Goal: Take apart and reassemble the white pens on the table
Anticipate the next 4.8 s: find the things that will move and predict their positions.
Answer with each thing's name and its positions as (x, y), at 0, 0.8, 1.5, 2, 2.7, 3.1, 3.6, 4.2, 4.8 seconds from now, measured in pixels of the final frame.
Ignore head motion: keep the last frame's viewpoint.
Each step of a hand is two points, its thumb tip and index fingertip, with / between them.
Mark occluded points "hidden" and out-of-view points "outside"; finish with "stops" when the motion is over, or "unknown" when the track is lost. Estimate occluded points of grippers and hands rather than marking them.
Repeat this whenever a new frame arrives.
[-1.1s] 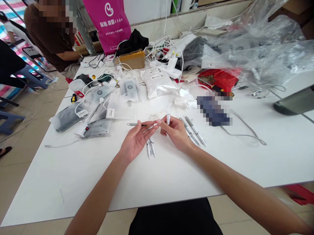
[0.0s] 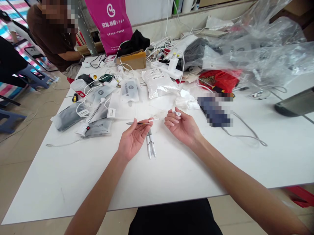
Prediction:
white pen barrel with clip: (177, 114) (177, 119) (159, 124) (163, 130) (164, 130) (164, 130) (164, 130) (165, 129) (165, 128)
left hand: (136, 118)/(146, 121) (136, 119)/(146, 121) (140, 120)/(149, 120) stops
right hand: (174, 105)/(175, 112) (164, 115)/(164, 122) (157, 126)/(156, 127) (155, 130)/(157, 129) (156, 130)/(150, 124) (157, 129)/(148, 122) (157, 129)/(150, 122) stops

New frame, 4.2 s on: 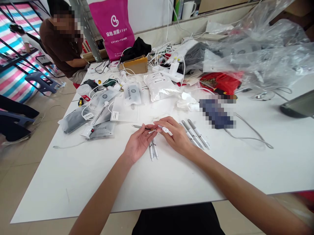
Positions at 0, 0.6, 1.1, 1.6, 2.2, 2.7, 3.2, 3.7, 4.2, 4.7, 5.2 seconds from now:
white pen barrel with clip: (167, 131) (167, 130) (167, 129) (167, 129) (167, 129) (167, 129) (167, 129) (167, 129) (166, 131) (172, 126) (168, 128)
left hand: (145, 124)/(151, 126) (144, 124)/(149, 125) (144, 124)/(149, 124) (145, 125)/(151, 125) (145, 125)/(151, 125) (145, 125)/(151, 126) (145, 126)/(151, 125) (144, 126)/(150, 125) (145, 126)/(151, 125) (141, 124)/(146, 122) (144, 125)/(150, 125)
right hand: (160, 130)/(154, 124) (160, 129)/(154, 124) (160, 128)/(154, 123) (160, 128)/(155, 123) (160, 128)/(155, 123) (160, 128)/(155, 123) (160, 128)/(155, 123) (160, 127)/(155, 123) (160, 128)/(154, 124) (164, 123)/(159, 120) (161, 127)/(156, 119)

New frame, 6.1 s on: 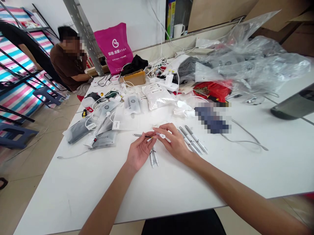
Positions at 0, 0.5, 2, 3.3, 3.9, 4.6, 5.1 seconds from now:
white pen with grey grip: (143, 136) (143, 135) (144, 135) (143, 134) (138, 132) (136, 132) (139, 133)
white pen barrel with clip: (164, 137) (165, 133) (158, 135) (157, 137) (159, 139) (160, 135) (158, 133)
left hand: (145, 133)/(151, 132) (144, 132)/(150, 132) (143, 133)/(150, 131) (142, 132)/(150, 129) (137, 130)/(143, 125) (136, 128)/(141, 128) (144, 131)/(149, 132)
right hand: (159, 135)/(152, 129) (158, 135)/(155, 128) (155, 138)/(152, 136) (154, 141)/(149, 136) (154, 142)/(151, 140) (155, 137)/(155, 138) (157, 137)/(156, 134)

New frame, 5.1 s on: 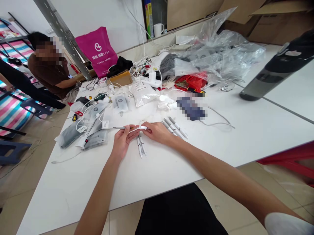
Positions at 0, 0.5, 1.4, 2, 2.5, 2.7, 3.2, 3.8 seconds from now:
white pen with grey grip: (125, 129) (129, 129) (126, 129) (126, 129) (130, 129) stops
left hand: (129, 125)/(135, 127) (130, 126)/(134, 127) (128, 126)/(133, 127) (128, 125)/(132, 126) (132, 126)/(138, 126) (135, 127)/(140, 126) (135, 129)/(141, 124) (136, 130)/(142, 125)
right hand: (143, 130)/(142, 128) (142, 129)/(142, 127) (142, 126)/(143, 124) (142, 127)/(144, 124) (140, 130)/(140, 128) (139, 132)/(140, 129) (138, 133)/(136, 132) (139, 134)/(136, 132)

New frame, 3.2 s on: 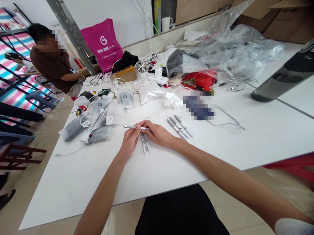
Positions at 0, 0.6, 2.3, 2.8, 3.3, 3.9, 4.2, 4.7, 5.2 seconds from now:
white pen with grey grip: (136, 127) (137, 127) (107, 102) (127, 133) (123, 123) (143, 112) (145, 120) stops
right hand: (143, 130)/(141, 128) (144, 131)/(140, 129) (109, 112)/(102, 120) (128, 142)/(121, 142) (119, 134)/(125, 136) (146, 116)/(145, 115) (148, 124)/(151, 122) (149, 122)/(150, 123) (146, 122)/(149, 122)

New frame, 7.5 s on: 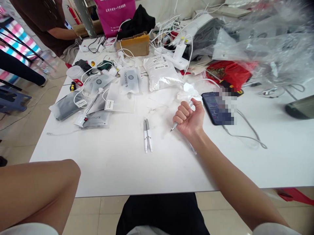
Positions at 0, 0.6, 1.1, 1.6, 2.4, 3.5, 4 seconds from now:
white pen with grey grip: (181, 120) (179, 119) (151, 118) (156, 134) (155, 137) stops
right hand: (193, 95)/(192, 112) (196, 92)/(191, 109) (154, 121)/(150, 121) (155, 143)/(151, 130) (209, 106)/(218, 97) (207, 109)/(219, 96) (205, 109)/(217, 96)

